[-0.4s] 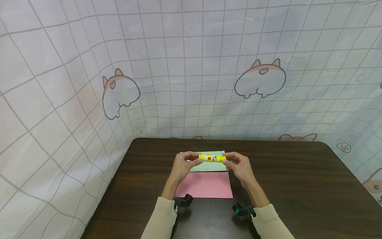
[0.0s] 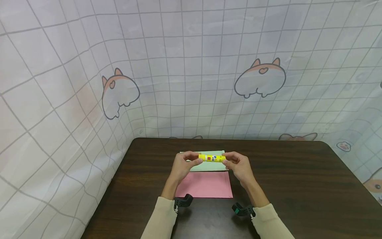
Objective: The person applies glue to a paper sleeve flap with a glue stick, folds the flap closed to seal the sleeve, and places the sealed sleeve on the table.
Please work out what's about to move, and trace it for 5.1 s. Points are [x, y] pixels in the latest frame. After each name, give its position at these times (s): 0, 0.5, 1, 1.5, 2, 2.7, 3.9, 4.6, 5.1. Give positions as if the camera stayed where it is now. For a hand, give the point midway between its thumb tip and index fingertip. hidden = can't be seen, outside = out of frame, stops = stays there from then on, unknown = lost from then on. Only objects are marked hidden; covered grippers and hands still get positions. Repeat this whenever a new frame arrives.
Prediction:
yellow glue stick: [212, 158] [212, 158] [212, 158] [212, 158] [212, 158] [211, 161] [212, 167] [214, 167] [215, 167]
left hand: [201, 157] [201, 157] [201, 157] [201, 157] [201, 157] [201, 156] [208, 157] stops
right hand: [221, 157] [221, 157] [220, 157] [220, 157] [220, 157] [217, 162] [212, 173] [213, 173] [215, 172]

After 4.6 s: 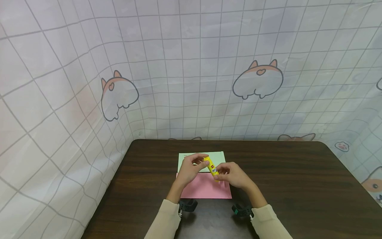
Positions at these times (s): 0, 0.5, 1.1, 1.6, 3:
yellow glue stick: [213, 168] [214, 168] [219, 166] [228, 161] [244, 162]
left hand: [207, 158] [208, 158] [208, 159] [203, 164] [192, 169]
right hand: [212, 174] [214, 173] [218, 170] [226, 165] [241, 163]

